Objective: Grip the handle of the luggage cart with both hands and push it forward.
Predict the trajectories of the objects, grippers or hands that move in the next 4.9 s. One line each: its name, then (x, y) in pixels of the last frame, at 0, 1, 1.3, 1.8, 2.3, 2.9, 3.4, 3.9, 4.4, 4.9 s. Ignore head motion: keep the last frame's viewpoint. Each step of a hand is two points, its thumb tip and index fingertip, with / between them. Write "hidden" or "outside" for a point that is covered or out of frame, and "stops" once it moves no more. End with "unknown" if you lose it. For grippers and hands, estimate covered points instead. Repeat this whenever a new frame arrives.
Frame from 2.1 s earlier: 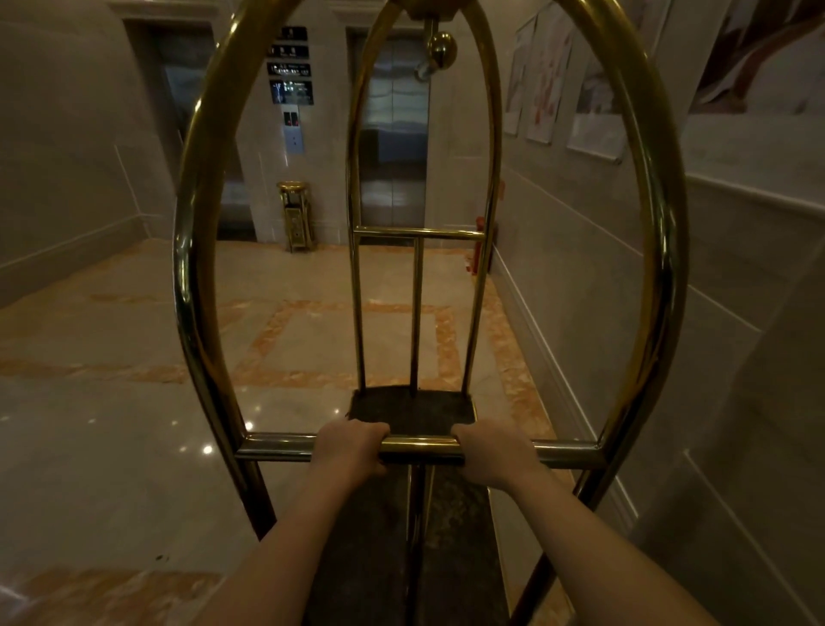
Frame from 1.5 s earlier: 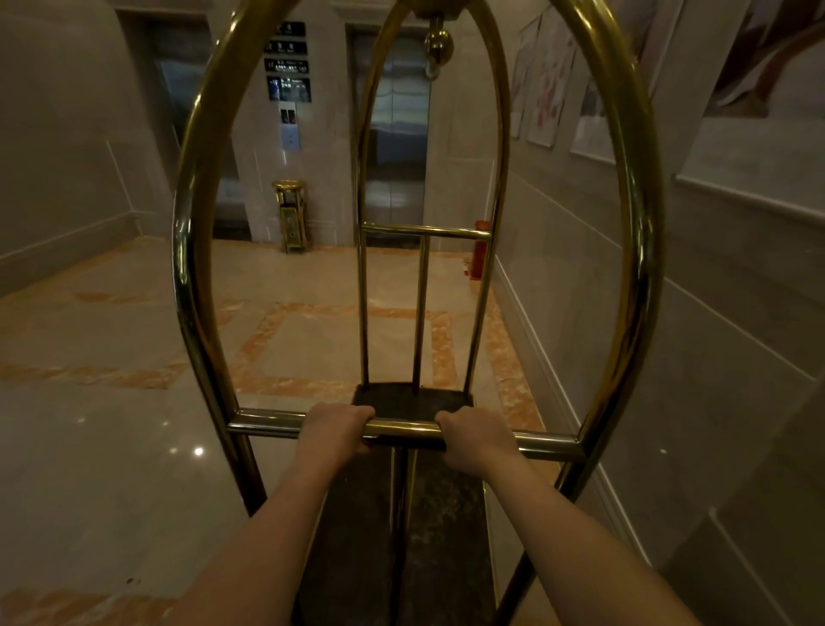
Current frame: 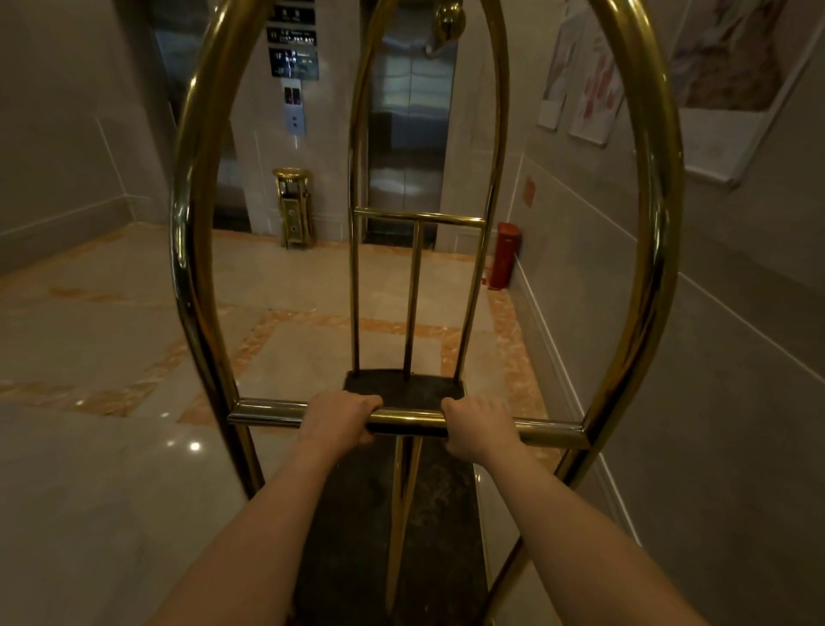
brass luggage cart: (412, 316) (421, 239) (429, 225) (434, 209) (432, 193) (436, 181) (442, 172) (440, 165) (438, 159) (441, 154)
left hand: (375, 422)/(379, 409) (397, 308)/(397, 299) (403, 284)/(403, 275) (409, 259)/(410, 252) (415, 239)/(415, 233) (421, 220)/(421, 214) (423, 206)/(424, 202) (425, 195)/(426, 192) (427, 187)/(428, 183) (430, 181)/(431, 177)
right hand: (443, 425)/(444, 410) (439, 309)/(440, 301) (441, 286)/(442, 277) (442, 261)/(444, 255) (444, 240)/(446, 235) (446, 221)/(448, 216) (447, 206)/(448, 202) (446, 196)/(448, 192) (446, 188)/(447, 185) (447, 181)/(448, 178)

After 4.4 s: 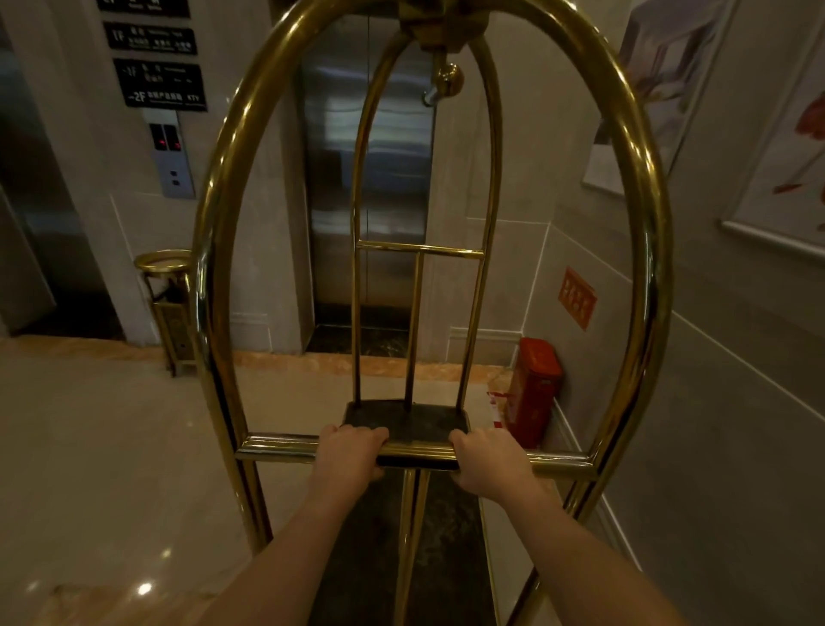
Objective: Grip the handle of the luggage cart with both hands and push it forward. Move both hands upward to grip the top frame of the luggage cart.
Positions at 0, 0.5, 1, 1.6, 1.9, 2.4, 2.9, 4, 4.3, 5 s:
brass luggage cart: (412, 346) (424, 305) (419, 283) (411, 265) (411, 265) (417, 271) (414, 270) (419, 263) (417, 269) (428, 267)
left hand: (379, 457)/(382, 440) (391, 391)/(395, 376) (392, 354)/(396, 343) (396, 333)/(399, 322) (397, 332)/(399, 321) (396, 335)/(398, 323) (395, 336)/(397, 323) (311, 244)/(295, 200) (310, 244)/(294, 198) (311, 244)/(290, 204)
right hand: (447, 458)/(449, 440) (445, 391)/(447, 379) (440, 353)/(443, 343) (436, 332)/(437, 323) (436, 329)/(437, 320) (439, 336)/(437, 326) (440, 336)/(437, 326) (438, 337)/(440, 318) (439, 340)/(437, 325) (530, 246)/(544, 233)

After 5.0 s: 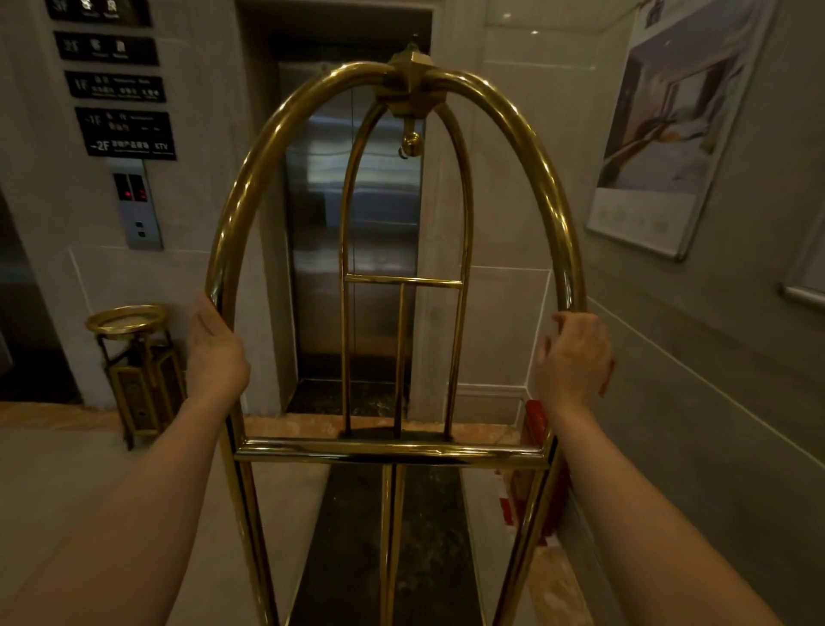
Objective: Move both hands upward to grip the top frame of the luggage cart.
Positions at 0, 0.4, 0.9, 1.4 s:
left hand: (233, 344)/(200, 291) (235, 339)/(203, 288) (232, 336)/(202, 286) (278, 330)/(259, 283)
right hand: (546, 339)/(565, 322) (557, 335)/(576, 323) (555, 335)/(573, 324) (544, 319)/(580, 306)

